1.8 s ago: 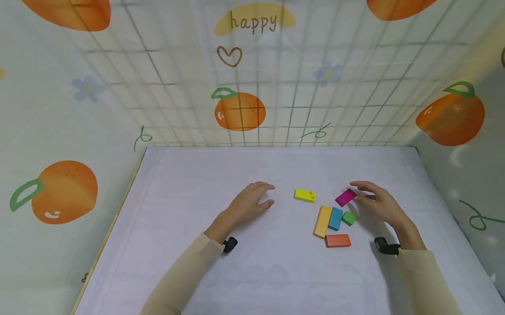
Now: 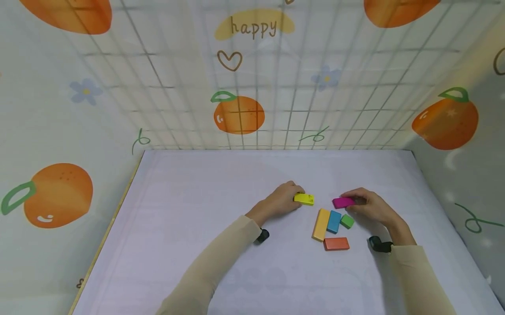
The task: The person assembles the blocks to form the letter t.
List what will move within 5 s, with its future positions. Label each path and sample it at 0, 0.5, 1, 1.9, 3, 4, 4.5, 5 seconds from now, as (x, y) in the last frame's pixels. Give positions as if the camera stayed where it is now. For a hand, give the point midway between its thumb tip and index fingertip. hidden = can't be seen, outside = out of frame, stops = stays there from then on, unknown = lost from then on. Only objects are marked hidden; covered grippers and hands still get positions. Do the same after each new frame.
bright yellow block: (304, 199) (303, 199) (287, 193) (257, 195) (238, 202) stops
magenta block: (343, 202) (342, 201) (331, 194) (307, 194) (280, 198) (264, 200) (259, 201) (258, 202)
left hand: (301, 199) (299, 199) (283, 193) (254, 196) (237, 202) stops
right hand: (342, 201) (341, 200) (329, 194) (306, 196) (279, 199) (263, 202) (257, 203) (255, 204)

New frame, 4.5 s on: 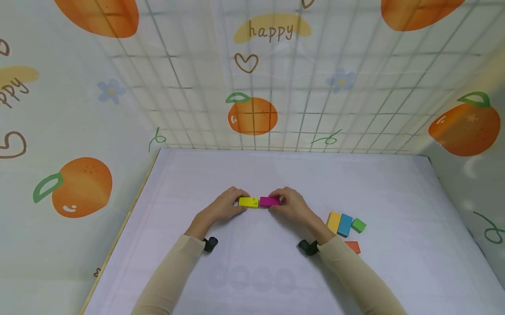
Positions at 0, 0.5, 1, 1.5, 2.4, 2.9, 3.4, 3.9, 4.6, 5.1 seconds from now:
right hand: (268, 203) (266, 204) (266, 204) (268, 202) (295, 207) (319, 212) (332, 216) (344, 218) (343, 222) (341, 223)

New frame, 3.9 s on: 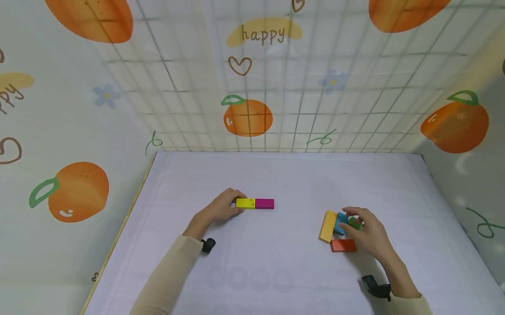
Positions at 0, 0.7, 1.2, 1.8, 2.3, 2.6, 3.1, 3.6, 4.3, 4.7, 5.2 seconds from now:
blue block: (340, 223) (340, 223) (340, 223) (340, 223) (339, 218) (333, 214) (320, 208) (306, 200) (281, 189) (270, 185) (259, 184)
right hand: (340, 217) (339, 221) (337, 222) (337, 222) (337, 218) (330, 214) (318, 208) (304, 200) (280, 189) (268, 185) (257, 185)

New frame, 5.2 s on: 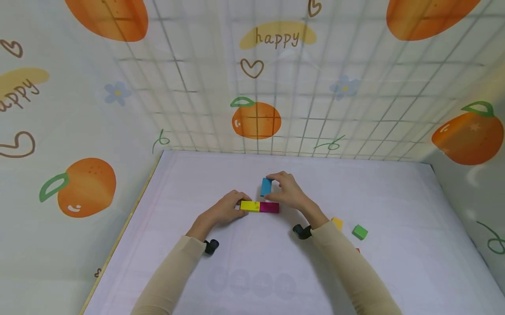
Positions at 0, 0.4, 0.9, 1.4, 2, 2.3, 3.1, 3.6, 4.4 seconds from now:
right hand: (263, 188) (261, 189) (259, 191) (258, 193) (258, 193) (258, 193) (282, 191) (305, 203) (329, 224)

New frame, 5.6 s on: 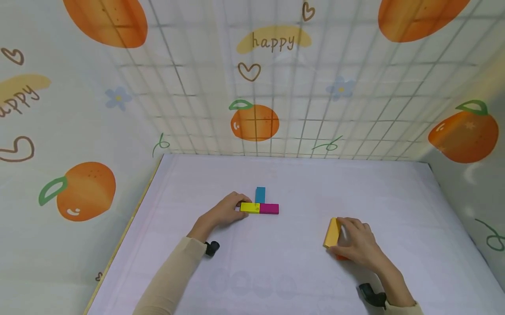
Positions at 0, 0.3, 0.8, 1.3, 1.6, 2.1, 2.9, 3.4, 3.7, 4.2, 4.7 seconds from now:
long orange-yellow block: (332, 233) (331, 233) (331, 233) (322, 232) (313, 229) (294, 226) (266, 225) (259, 226) stops
right hand: (330, 233) (330, 234) (330, 234) (322, 232) (312, 229) (292, 227) (264, 226) (258, 226) stops

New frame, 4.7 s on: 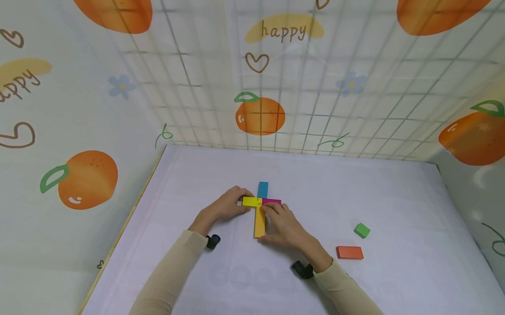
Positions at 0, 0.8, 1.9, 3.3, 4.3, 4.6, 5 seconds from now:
small green block: (361, 230) (361, 230) (361, 230) (363, 230) (357, 229) (348, 228) (334, 228)
right hand: (258, 223) (272, 222) (327, 228) (360, 230) (353, 230) (344, 229) (330, 229)

